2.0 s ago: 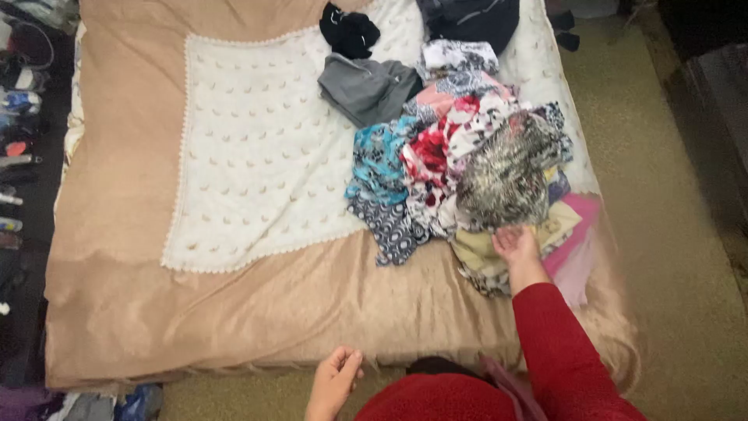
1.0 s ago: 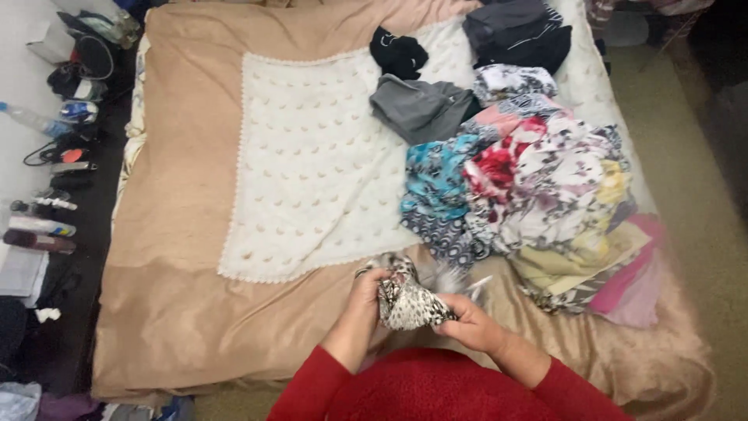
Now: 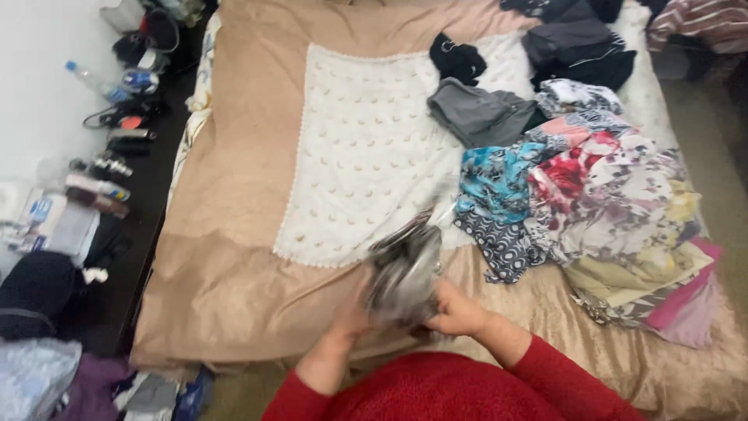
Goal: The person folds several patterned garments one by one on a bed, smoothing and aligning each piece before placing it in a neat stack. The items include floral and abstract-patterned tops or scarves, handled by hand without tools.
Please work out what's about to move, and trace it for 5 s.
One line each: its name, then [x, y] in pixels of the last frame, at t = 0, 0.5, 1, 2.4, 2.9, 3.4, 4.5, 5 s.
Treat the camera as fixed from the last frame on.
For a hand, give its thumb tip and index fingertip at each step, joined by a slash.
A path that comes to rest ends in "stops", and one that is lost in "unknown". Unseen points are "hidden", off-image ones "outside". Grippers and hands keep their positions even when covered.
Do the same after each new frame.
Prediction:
brown and white abstract-print garment: [404, 275] [455, 297] [471, 282] [487, 258] [449, 257] [460, 263] [488, 277] [491, 202]
left hand: [407, 311]/[386, 259] [434, 270]/[435, 263] [465, 258]/[469, 247] [497, 282]/[483, 206] [416, 236]/[418, 208] [459, 275]/[459, 245] [505, 275]/[523, 231] [446, 238]/[448, 220]
right hand: [409, 317]/[399, 303] [480, 295]/[475, 308] [460, 300]/[474, 267] [504, 265]/[492, 231] [498, 280]/[492, 261] [478, 264]/[471, 231] [521, 236]/[476, 240] [477, 216]/[479, 209]

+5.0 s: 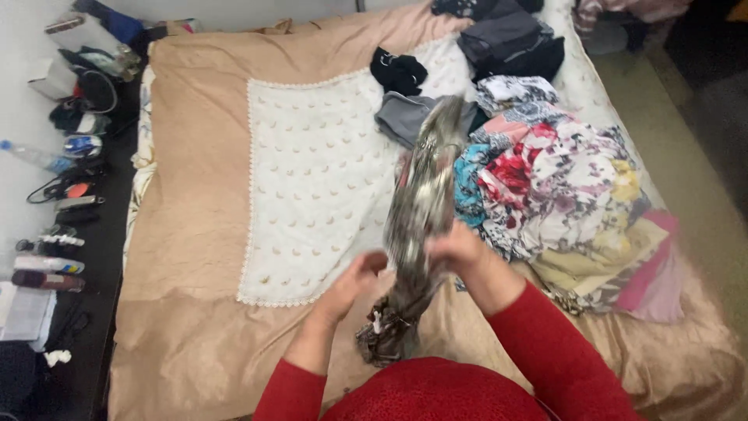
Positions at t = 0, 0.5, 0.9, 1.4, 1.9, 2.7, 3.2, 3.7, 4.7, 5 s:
brown and white abstract-print garment: [416, 228] [391, 275] [382, 286] [411, 290] [399, 306] [410, 310] [391, 259] [402, 292] [338, 286] [343, 317]
left hand: [373, 275]/[383, 250] [362, 285]/[377, 224] [402, 282]/[392, 261] [384, 316]/[398, 290] [348, 309]/[344, 299] [359, 296]/[361, 293] [294, 269]/[293, 261] [306, 293]/[305, 286] [237, 311]/[235, 276] [224, 278]/[229, 273]
right hand: [403, 246]/[407, 236] [410, 336]/[416, 289] [399, 336]/[391, 302] [439, 288]/[415, 277] [473, 296]/[462, 290] [448, 319]/[453, 307] [498, 209]/[481, 195] [474, 234]/[461, 233] [441, 238]/[439, 257] [453, 207]/[462, 231]

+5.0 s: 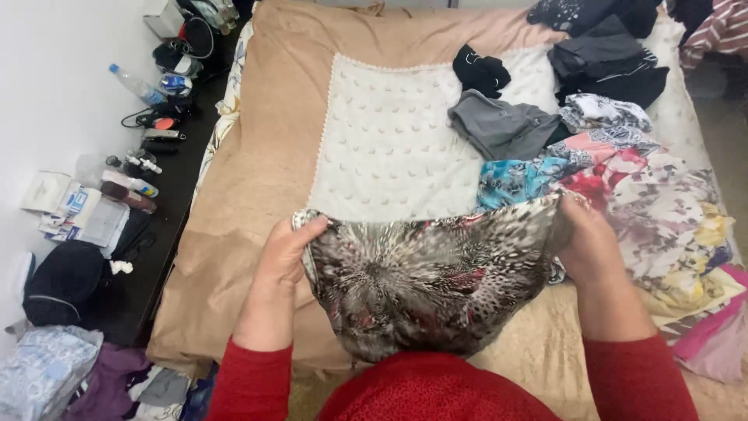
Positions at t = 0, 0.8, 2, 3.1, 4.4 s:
brown and white abstract-print garment: [427, 281] [401, 146] [397, 243] [401, 244] [427, 192]
left hand: [327, 218]/[325, 216] [295, 152]/[292, 156] [327, 300]/[333, 287] [352, 230]/[348, 225] [391, 172]/[388, 184]
right hand: [559, 200]/[563, 227] [549, 176]/[556, 170] [481, 297]/[481, 282] [451, 249]/[455, 248] [476, 231]/[483, 230]

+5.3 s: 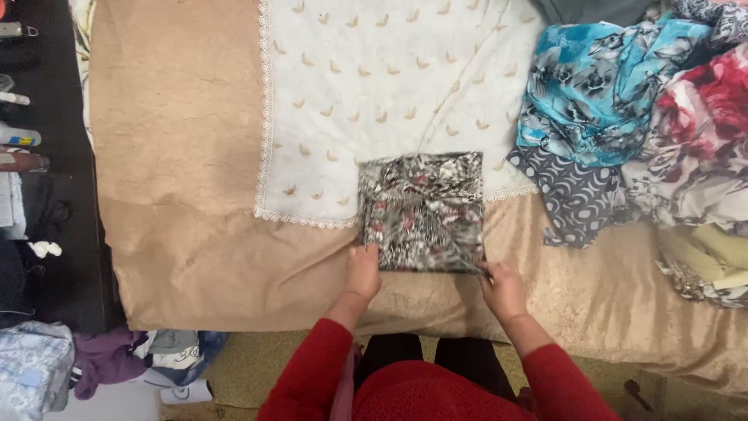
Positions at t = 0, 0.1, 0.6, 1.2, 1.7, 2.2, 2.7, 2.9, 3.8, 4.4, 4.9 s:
brown and white abstract-print garment: [422, 213] [420, 231] [416, 210] [417, 205] [421, 219] [416, 239] [306, 248] [309, 245] [297, 244] stops
red and white floral top: [705, 111] [705, 111] [705, 111] [705, 111] [705, 111] [705, 111] [705, 111] [705, 111] [705, 111] [721, 87] [725, 147]
left hand: [372, 270]/[375, 253] [369, 282]/[372, 269] [384, 216]/[366, 214] [377, 205]/[354, 209] [382, 219]/[361, 228] [385, 255]/[371, 240] [313, 292]/[312, 291] [315, 281]/[320, 290] [446, 273]/[450, 277] [519, 285]/[525, 292] [566, 245]/[564, 245]
right hand: [481, 277]/[478, 266] [486, 294]/[484, 284] [458, 219]/[470, 217] [465, 221]/[478, 224] [460, 240]/[474, 231] [465, 247]/[473, 232] [351, 230]/[349, 211] [375, 282]/[375, 270] [601, 260]/[602, 259] [714, 127]/[704, 139] [629, 293]/[626, 285]

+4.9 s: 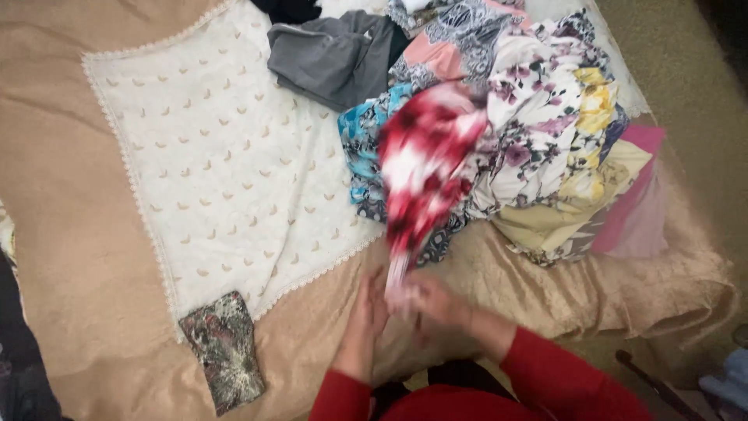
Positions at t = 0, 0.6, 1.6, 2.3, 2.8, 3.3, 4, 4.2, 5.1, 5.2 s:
red and white floral top: [427, 164] [399, 304] [321, 343] outside outside outside [300, 387] [293, 395] [322, 359] [325, 342]
left hand: [369, 273]/[387, 269] [380, 404]/[394, 382] [170, 406]/[167, 376] outside outside outside outside outside outside [158, 388]/[168, 366]
right hand: [401, 295]/[402, 289] [427, 288]/[412, 290] [415, 388]/[411, 335] outside outside outside [523, 309]/[544, 331] [559, 334]/[559, 351] [383, 306]/[385, 296] [369, 271]/[374, 264]

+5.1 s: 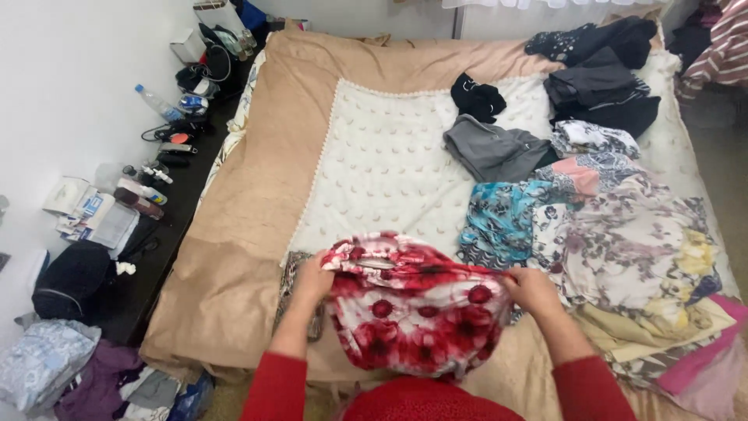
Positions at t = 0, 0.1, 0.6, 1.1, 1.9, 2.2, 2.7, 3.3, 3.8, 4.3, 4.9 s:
red and white floral top: [418, 306] [415, 303] [418, 95] [390, 233] [428, 265] [437, 287] [442, 215] [421, 263] [426, 177] [414, 261] [416, 238]
left hand: [336, 256]/[335, 257] [347, 236]/[342, 237] [309, 127]/[292, 97] [251, 222]/[239, 189] [386, 253]/[396, 269] [381, 310]/[376, 313] [362, 223]/[361, 216] [321, 203]/[318, 208] [313, 163]/[308, 175] [342, 313]/[340, 310] [335, 271]/[331, 270]
right hand: [500, 279]/[499, 277] [495, 256]/[495, 258] [592, 87]/[594, 83] [597, 232]/[595, 227] [488, 305]/[477, 333] [484, 337]/[489, 350] [531, 231]/[527, 231] [537, 217]/[535, 237] [547, 175]/[540, 182] [486, 311]/[490, 314] [500, 282]/[500, 283]

